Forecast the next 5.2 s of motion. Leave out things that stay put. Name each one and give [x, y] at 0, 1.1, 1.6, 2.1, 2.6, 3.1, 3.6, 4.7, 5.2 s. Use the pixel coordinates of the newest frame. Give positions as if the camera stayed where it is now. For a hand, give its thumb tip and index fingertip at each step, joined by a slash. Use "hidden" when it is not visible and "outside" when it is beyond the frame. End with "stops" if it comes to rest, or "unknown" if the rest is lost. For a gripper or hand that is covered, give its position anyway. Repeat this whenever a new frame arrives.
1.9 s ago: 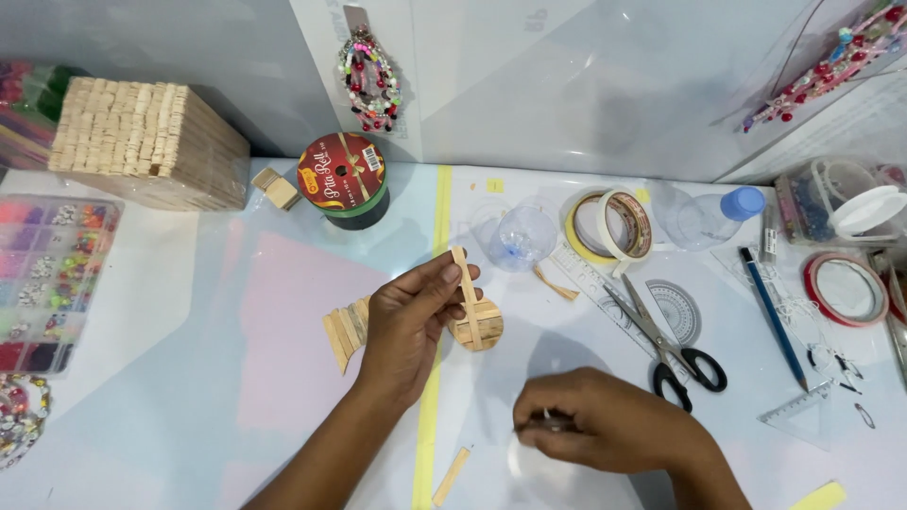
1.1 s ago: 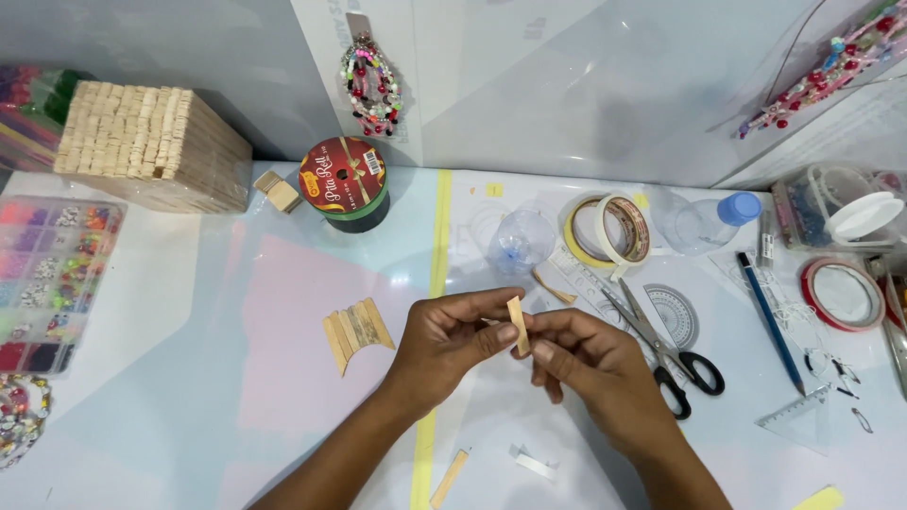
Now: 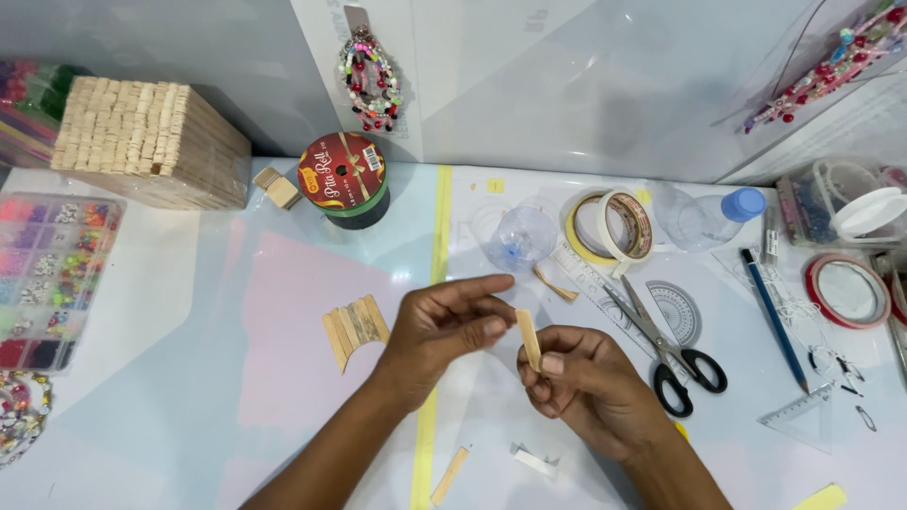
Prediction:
short flat wooden stick piece: [529, 340] [522, 315] [519, 311] [511, 315] [513, 311] [513, 311] [513, 310] [515, 318] [516, 321]
left hand: [504, 328]/[510, 282] [510, 321]/[511, 309] [508, 314]/[508, 314] [503, 318]/[508, 293] [506, 316]/[509, 290] [508, 317]/[509, 291] [507, 314]/[508, 291] [514, 322]/[511, 287] [519, 322]/[502, 270]
right hand: [541, 364]/[525, 356] [529, 337]/[531, 334] [527, 333]/[530, 332] [522, 338]/[525, 336] [522, 335]/[525, 334] [523, 334]/[526, 332] [523, 333]/[526, 333] [521, 333]/[521, 337] [523, 336]/[529, 344]

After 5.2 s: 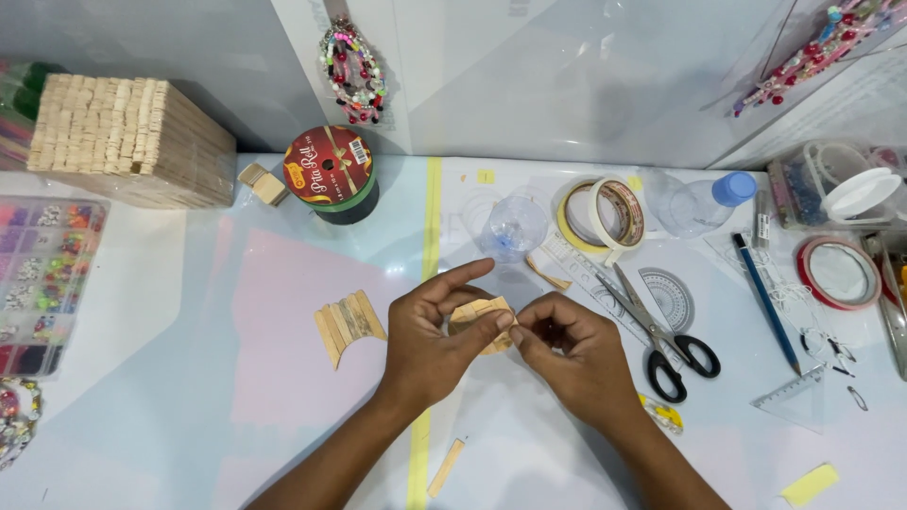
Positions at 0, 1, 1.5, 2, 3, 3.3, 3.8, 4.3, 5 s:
round wooden disc made of craft sticks: [482, 323] [485, 312] [490, 339] [495, 349] [461, 300] [464, 310] [470, 314] [474, 328] [479, 332]
black-handled scissors: [652, 331] [652, 331] [652, 331] [652, 331] [654, 336] [654, 334] [626, 374] [525, 380] [524, 365]
left hand: [510, 316]/[492, 263] [495, 323]/[487, 271] [517, 330]/[486, 355] [520, 334]/[513, 344] [467, 278]/[472, 285] [476, 288]/[469, 265] [476, 288]/[455, 241] [485, 301]/[457, 244] [493, 308]/[465, 248]
right hand: [515, 330]/[520, 338] [527, 330]/[525, 316] [515, 343]/[519, 347] [521, 349]/[520, 353] [693, 366]/[666, 330] [667, 369]/[662, 336] [616, 418]/[621, 369] [519, 425]/[524, 381] [516, 414]/[520, 371]

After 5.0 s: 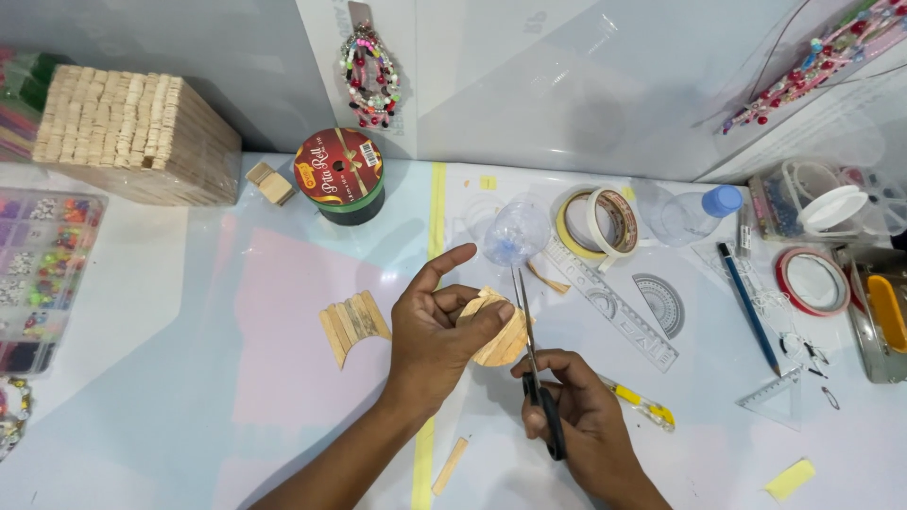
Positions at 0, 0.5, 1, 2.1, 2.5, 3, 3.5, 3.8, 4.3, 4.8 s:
round wooden disc made of craft sticks: [492, 330] [492, 330] [494, 334] [492, 340] [487, 336] [498, 340] [497, 345] stops
black-handled scissors: [533, 363] [532, 360] [535, 363] [539, 372] [540, 369] [553, 376] [548, 378] [544, 374] stops
left hand: [508, 307]/[477, 249] [507, 307]/[476, 252] [509, 312]/[479, 249] [511, 317]/[488, 254] [509, 315]/[494, 260] [524, 335]/[515, 273] [527, 342]/[513, 268] [528, 345]/[514, 273] stops
right hand: [525, 410]/[527, 370] [523, 410]/[522, 373] [531, 418]/[533, 374] [535, 425]/[537, 377] [537, 417]/[539, 384] [554, 415]/[547, 380] [543, 420]/[543, 381] [541, 422]/[539, 380] [535, 418]/[534, 381] [531, 419]/[535, 383]

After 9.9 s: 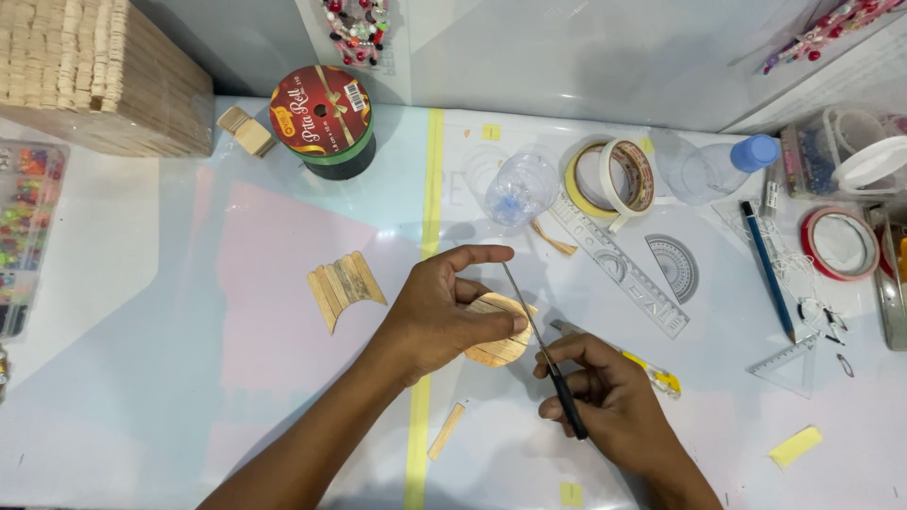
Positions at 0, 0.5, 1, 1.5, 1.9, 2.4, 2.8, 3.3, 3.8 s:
round wooden disc made of craft sticks: [496, 329] [498, 315] [502, 317] [497, 313] [488, 309] [496, 339] stops
black-handled scissors: [544, 353] [569, 351] [546, 355] [549, 347] [570, 332] [555, 335] [547, 363] [551, 361] [565, 366]
left hand: [525, 324]/[514, 259] [524, 305]/[508, 245] [527, 305]/[506, 240] [521, 303]/[502, 238] [511, 293]/[500, 243] [494, 265]/[500, 217] [525, 355]/[534, 348] [502, 280]/[511, 267] [508, 272]/[512, 258]
right hand: [543, 405]/[547, 367] [568, 393]/[560, 357] [540, 399]/[542, 365] [537, 399]/[547, 364] [556, 381]/[577, 313] [571, 383]/[573, 330] [582, 393]/[567, 367] [583, 402]/[573, 368] [598, 421]/[587, 385]

